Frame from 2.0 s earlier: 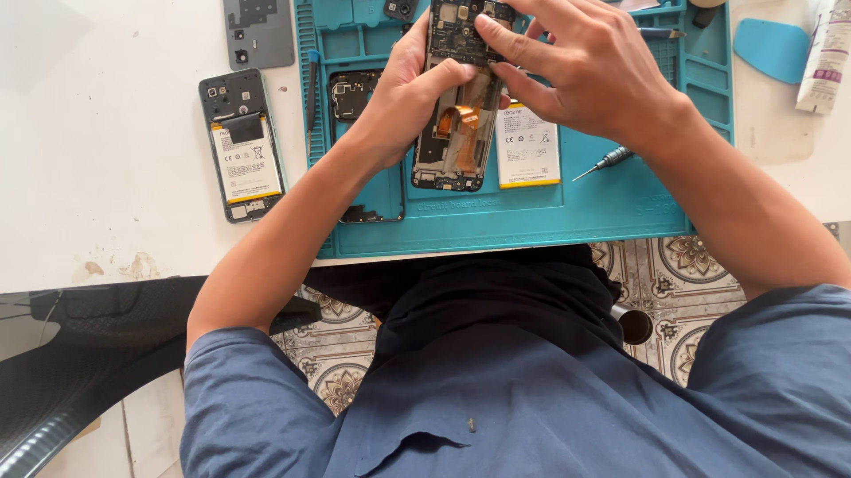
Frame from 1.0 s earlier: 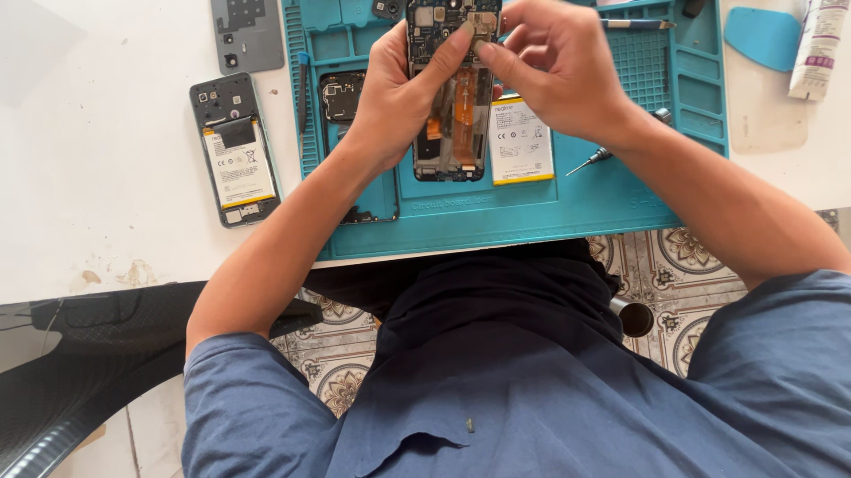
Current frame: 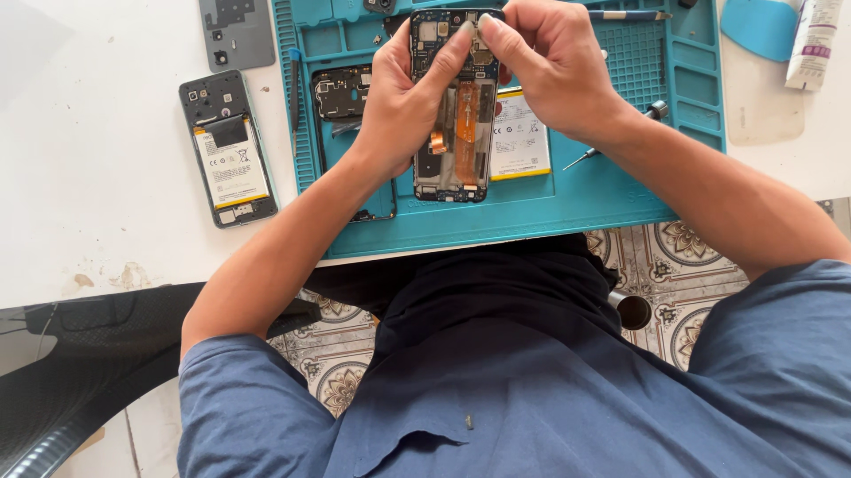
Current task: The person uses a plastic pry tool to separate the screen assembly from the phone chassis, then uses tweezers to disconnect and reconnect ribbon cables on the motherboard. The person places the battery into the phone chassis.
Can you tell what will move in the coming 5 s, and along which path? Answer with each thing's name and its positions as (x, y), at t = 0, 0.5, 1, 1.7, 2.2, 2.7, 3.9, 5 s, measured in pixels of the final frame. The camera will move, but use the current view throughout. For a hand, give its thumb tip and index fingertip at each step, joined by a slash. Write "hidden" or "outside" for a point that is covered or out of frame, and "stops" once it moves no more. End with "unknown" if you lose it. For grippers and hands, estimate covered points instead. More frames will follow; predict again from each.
open phone chassis with motherboard and orange ribbon cables: (453, 104) (454, 86) (449, 85) (449, 105) (445, 100) stops
left hand: (462, 41)/(471, 37) (443, 27)/(454, 13) (449, 37)/(458, 22) (458, 40)/(460, 41) (453, 35)/(459, 37) (449, 32)/(455, 37) (460, 42)/(457, 36) (458, 49)/(452, 35)
right hand: (486, 27)/(499, 62) (484, 30)/(472, 37) (481, 49)/(481, 58) (481, 40)/(500, 72) (473, 49)/(479, 66) (493, 48)/(476, 52) (500, 36)/(501, 37) (489, 47)/(498, 41)

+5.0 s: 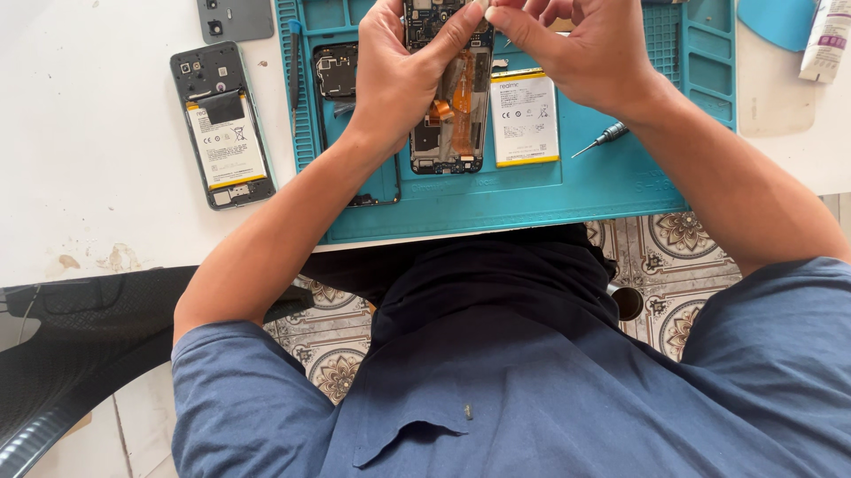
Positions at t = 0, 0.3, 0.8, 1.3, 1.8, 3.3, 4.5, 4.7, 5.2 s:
open phone chassis with motherboard and orange ribbon cables: (448, 74) (445, 72) (454, 70) (450, 75) (452, 73) (445, 74) (453, 76) (463, 71) (470, 73)
left hand: (470, 20)/(462, 6) (463, 15)/(464, 10) (472, 14)/(469, 16) (466, 14)/(466, 15) (474, 22)/(469, 13) (474, 23)/(463, 16) (481, 27)/(467, 10) (495, 19)/(478, 4) (501, 21)/(486, 3)
right hand: (501, 20)/(510, 14) (516, 17)/(515, 17) (491, 30)/(497, 29) (500, 39)/(499, 21) (502, 30)/(498, 25) (507, 29)/(495, 36) (503, 36)/(504, 37) (519, 20)/(516, 24) (527, 23)/(531, 32)

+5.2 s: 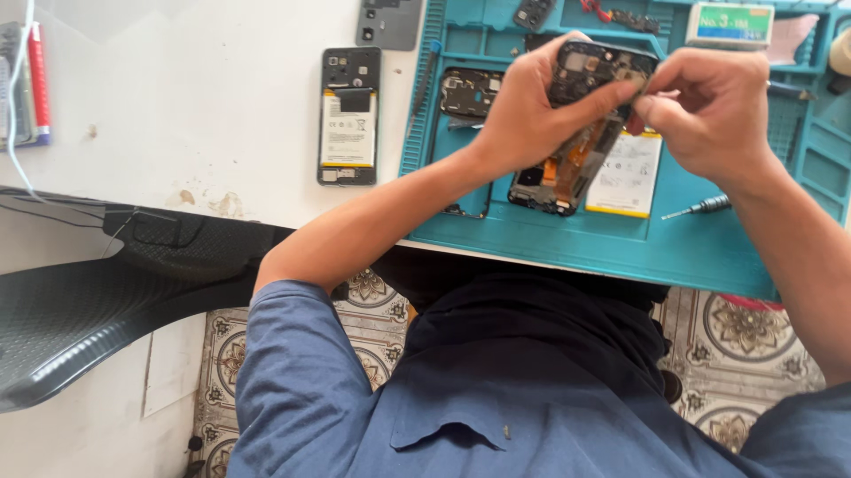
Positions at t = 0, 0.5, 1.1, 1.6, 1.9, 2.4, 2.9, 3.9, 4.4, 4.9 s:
open phone chassis with motherboard and orange ribbon cables: (574, 129) (566, 128) (565, 128) (561, 125) (561, 125) (561, 125) (565, 129) (614, 110) (623, 137) (621, 134)
left hand: (623, 93)/(611, 74) (610, 86)/(608, 75) (612, 88)/(604, 79) (605, 86)/(599, 75) (605, 85)/(599, 76) (609, 84)/(601, 73) (611, 89)/(605, 72) (550, 79)/outside (583, 90)/(561, 58) (575, 89)/(558, 62)
right hand: (640, 97)/(641, 105) (626, 94)/(622, 100) (623, 94)/(619, 99) (619, 93)/(611, 100) (629, 86)/(615, 101) (629, 85)/(617, 104) (636, 83)/(621, 103) (625, 183)/(620, 44) (661, 204)/(607, 77) (657, 194)/(605, 78)

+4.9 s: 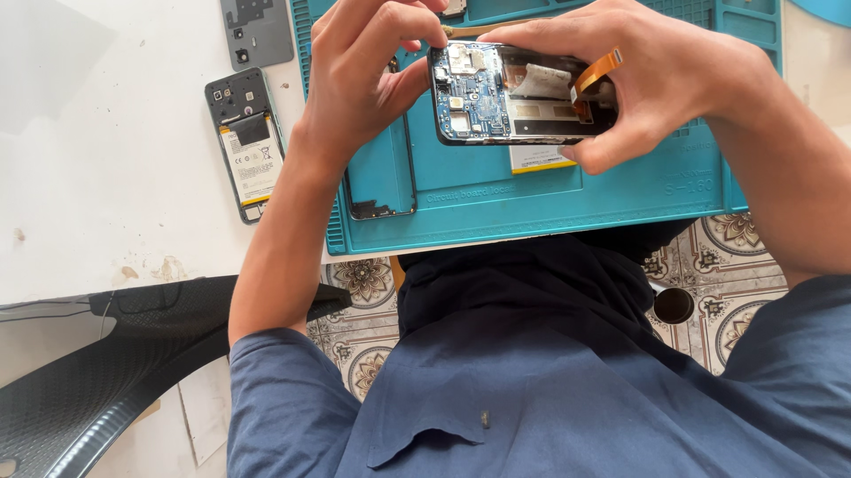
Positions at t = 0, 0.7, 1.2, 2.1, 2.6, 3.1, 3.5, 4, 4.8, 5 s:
left hand: (461, 59)/(432, 36) (465, 53)/(434, 30) (463, 57)/(439, 19) (467, 51)/(450, 13) (440, 39)/(477, 40) (448, 44)/(476, 34) (445, 39)/(477, 34) (445, 38)/(472, 33) (457, 41)/(453, 33) (459, 43)/(457, 39)
right hand: (581, 144)/(491, 37) (581, 144)/(489, 41) (581, 144)/(488, 37) (568, 148)/(495, 33) (569, 153)/(504, 34) (565, 157)/(503, 37) (559, 153)/(502, 33) (571, 151)/(485, 40) (558, 153)/(483, 40) (556, 154)/(481, 43)

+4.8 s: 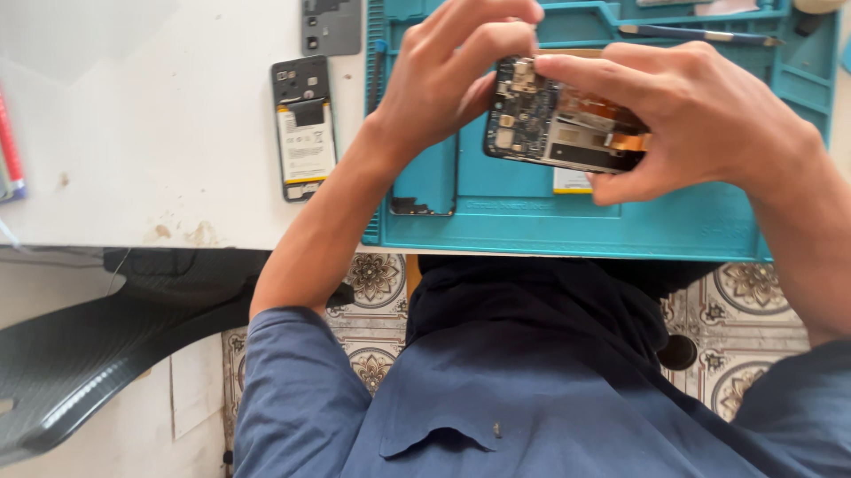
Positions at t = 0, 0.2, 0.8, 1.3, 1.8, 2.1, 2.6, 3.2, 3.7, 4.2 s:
open phone chassis with motherboard and orange ribbon cables: (570, 116) (567, 121) (564, 122) (564, 117) (564, 120) (566, 121) (571, 124) (580, 133) stops
left hand: (518, 58)/(518, 49) (519, 59)/(521, 55) (515, 59)/(524, 49) (535, 63)/(513, 45) (535, 62)/(512, 48) (540, 69)/(503, 52) (540, 71)/(505, 57) (540, 72)/(509, 74) (548, 85)/(504, 70) (544, 85)/(507, 72)
right hand: (598, 177)/(544, 60) (597, 178)/(543, 61) (591, 180)/(540, 57) (585, 184)/(538, 52) (596, 185)/(534, 57) (601, 187)/(537, 62) (611, 186)/(538, 61) (627, 191)/(538, 78) stops

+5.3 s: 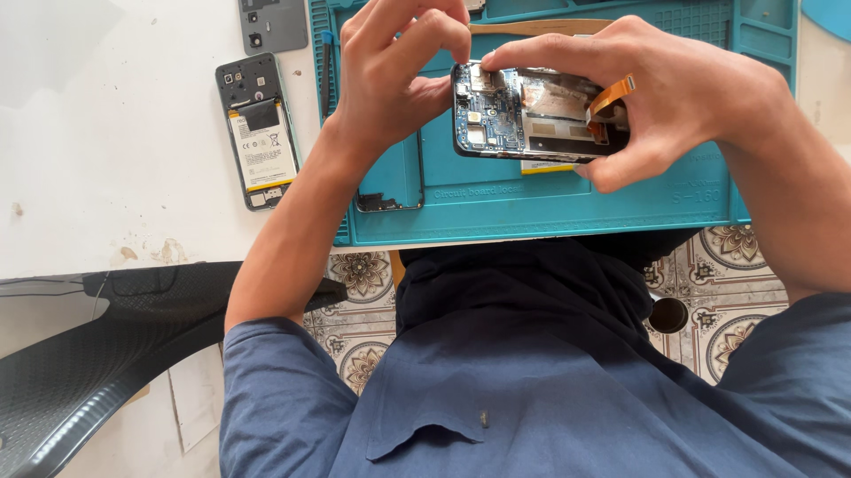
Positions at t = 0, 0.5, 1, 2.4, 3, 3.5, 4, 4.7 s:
open phone chassis with motherboard and orange ribbon cables: (540, 113) (540, 115) (539, 114) (545, 108) (512, 45) (489, 89) (485, 86) (552, 137)
left hand: (504, 61)/(455, 54) (492, 63)/(462, 57) (503, 70)/(454, 57) (502, 58)/(462, 49) outside (494, 26)/(498, 22) (494, 39)/outside (489, 119)/(457, 38)
right hand: (595, 168)/(487, 58) (593, 168)/(486, 62) (596, 168)/(488, 58) (598, 160)/(497, 53) (509, 111)/outside (552, 16)/(538, 26) (516, 128)/outside (569, 190)/(514, 69)

